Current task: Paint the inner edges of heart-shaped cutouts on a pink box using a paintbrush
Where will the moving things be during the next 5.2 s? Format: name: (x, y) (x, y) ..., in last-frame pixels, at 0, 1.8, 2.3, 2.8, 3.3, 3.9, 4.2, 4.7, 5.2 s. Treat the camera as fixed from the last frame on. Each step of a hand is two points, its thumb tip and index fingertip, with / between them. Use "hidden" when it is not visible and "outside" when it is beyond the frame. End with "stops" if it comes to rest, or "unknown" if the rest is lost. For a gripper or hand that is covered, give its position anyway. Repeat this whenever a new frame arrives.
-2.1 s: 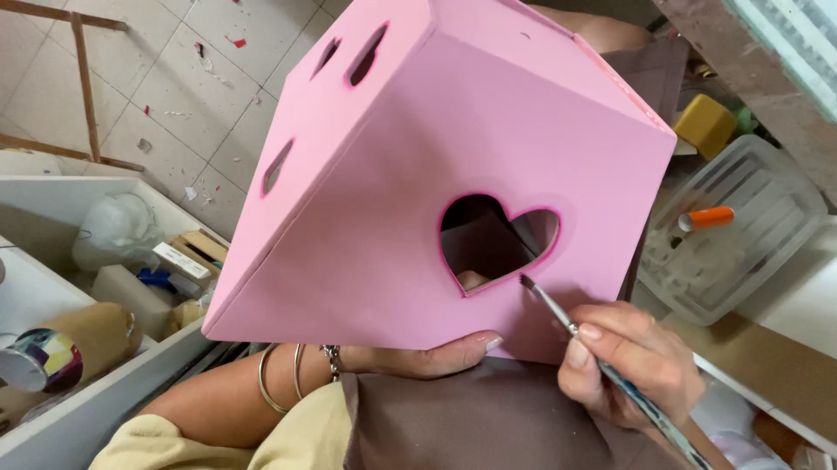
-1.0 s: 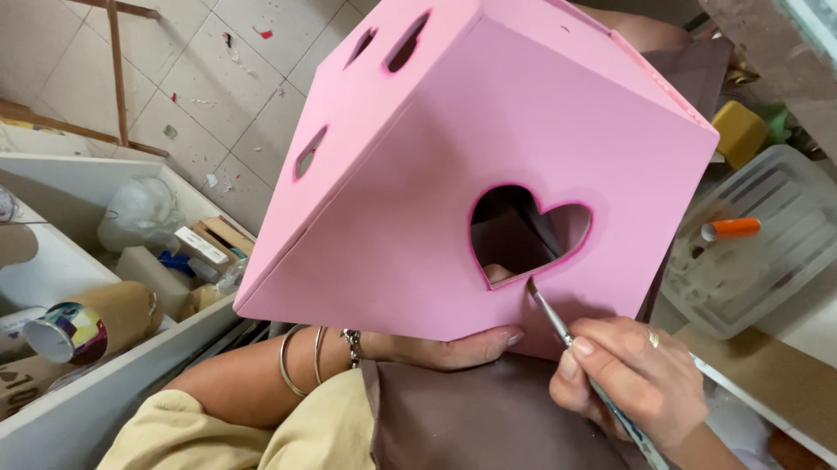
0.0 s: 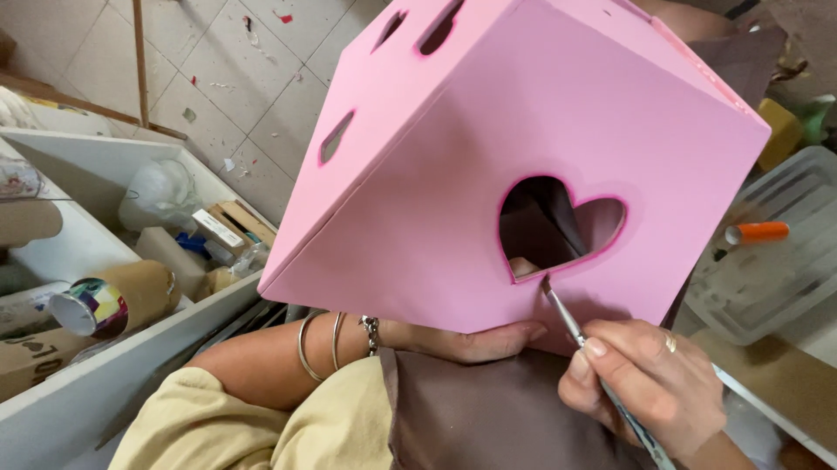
paintbrush: (607, 380) (588, 384) (584, 386) (602, 386) (607, 388) (647, 381) (656, 382) (686, 370) (737, 376)
left hand: (538, 334)/(538, 298) (540, 296)/(598, 311) (541, 336)/(520, 324) (541, 335)/(520, 305) (547, 332)/(519, 312) (547, 334)/(514, 299) (545, 337)/(511, 296) (547, 332)/(515, 294) (549, 333)/(522, 300)
right hand: (578, 355)/(593, 343) (560, 364)/(570, 349) (555, 363)/(563, 346) (576, 360)/(588, 347) (580, 360)/(592, 343) (611, 347)/(623, 333) (616, 345)/(624, 327) (643, 330)/(653, 317) (701, 340)/(741, 328)

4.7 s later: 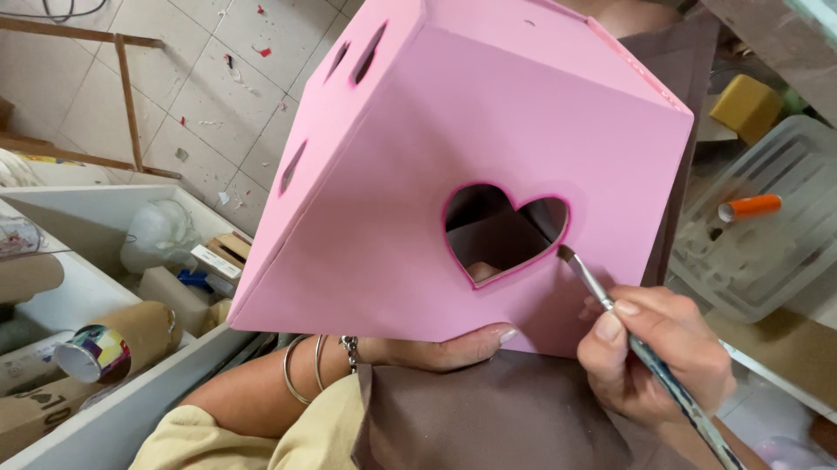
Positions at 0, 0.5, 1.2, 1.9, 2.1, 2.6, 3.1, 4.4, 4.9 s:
paintbrush: (646, 355) (681, 356) (720, 299) (706, 315) (701, 328) (687, 354) (667, 364) (554, 381) (546, 382)
left hand: (507, 332)/(475, 298) (509, 332)/(483, 302) (506, 336)/(462, 312) (506, 333)/(464, 310) (506, 333)/(469, 308) (506, 336)/(465, 310) (506, 338)/(467, 309) (501, 342)/(482, 313) (496, 342)/(486, 324)
right hand: (602, 320)/(612, 306) (645, 325)/(680, 309) (672, 268)/(678, 258) (657, 279)/(666, 279) (645, 291)/(655, 287) (630, 308)/(644, 299) (610, 322)/(618, 304) (531, 362)/(534, 348) (527, 368)/(532, 353)

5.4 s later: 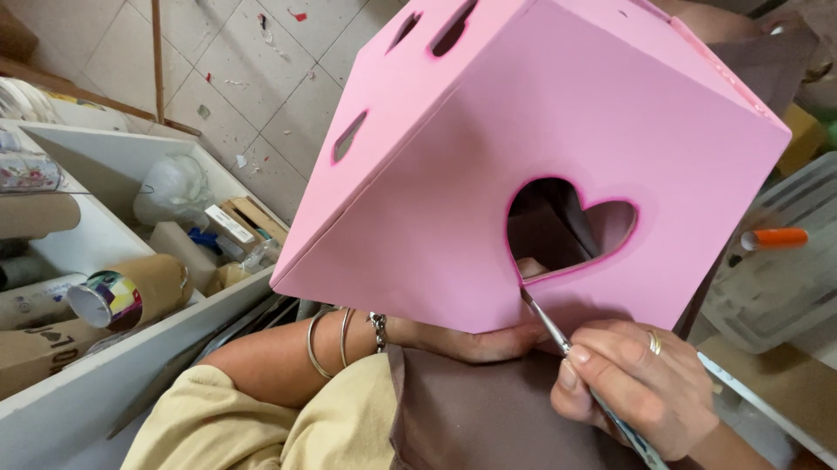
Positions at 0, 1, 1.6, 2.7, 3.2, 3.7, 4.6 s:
pink box with heart cutouts: (528, 170) (529, 171) (528, 172) (532, 177) (468, 180) (266, 76) outside
paintbrush: (591, 385) (594, 385) (597, 387) outside outside outside outside
left hand: (545, 335)/(524, 320) (550, 333)/(525, 320) (552, 330)/(526, 321) (557, 339)/(535, 306) (484, 319)/(441, 327) (370, 281)/(377, 263) (675, 60)/(712, 31)
right hand: (568, 364)/(580, 352) (568, 362)/(579, 347) (573, 364)/(584, 353) outside outside outside/(771, 293) outside

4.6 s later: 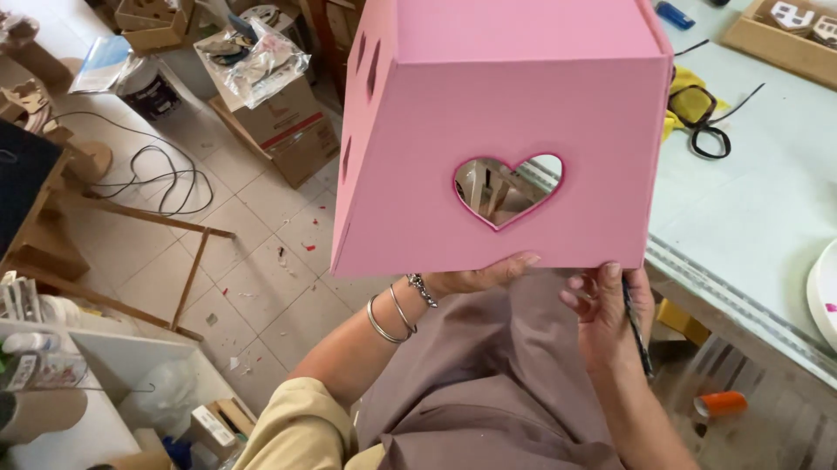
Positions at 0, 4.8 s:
left hand: (526, 264)/(528, 252) outside
right hand: (613, 268)/(609, 256) outside

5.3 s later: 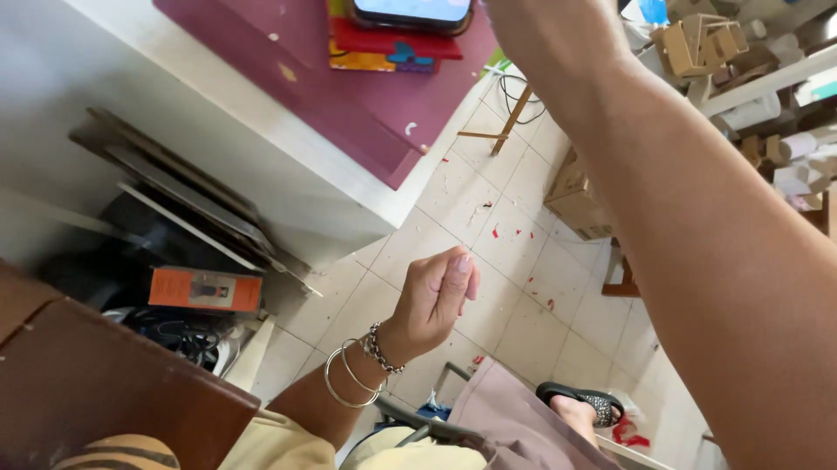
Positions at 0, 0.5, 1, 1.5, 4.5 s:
smartphone with colorful stand: (415, 21) (406, 13) outside outside hidden
left hand: (464, 257)/(472, 296) (457, 273)/(463, 309) (457, 281)/(462, 317) (511, 315)/(504, 351) outside

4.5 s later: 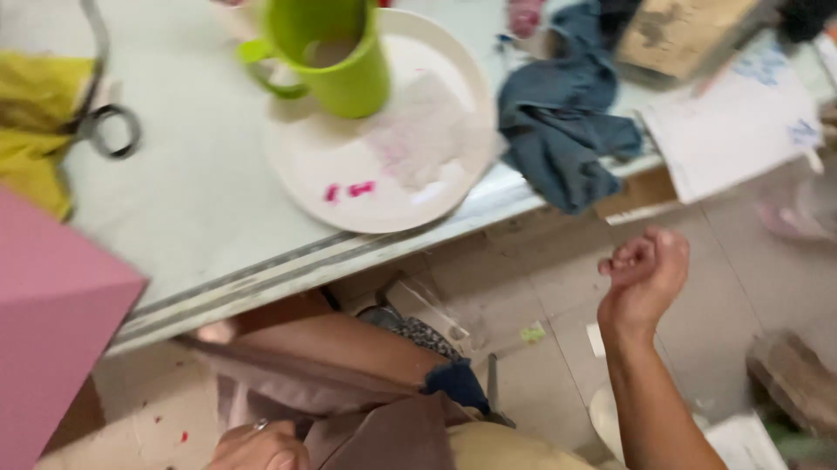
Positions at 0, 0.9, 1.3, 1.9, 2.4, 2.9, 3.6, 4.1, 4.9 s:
pink box with heart cutouts: (52, 320) (52, 320) outside outside outside outside outside outside outside
left hand: (288, 444)/outside outside outside outside outside outside outside outside outside
right hand: (657, 235)/(649, 239) (146, 370)/(159, 323) outside outside outside outside (402, 319)/(374, 292) outside outside

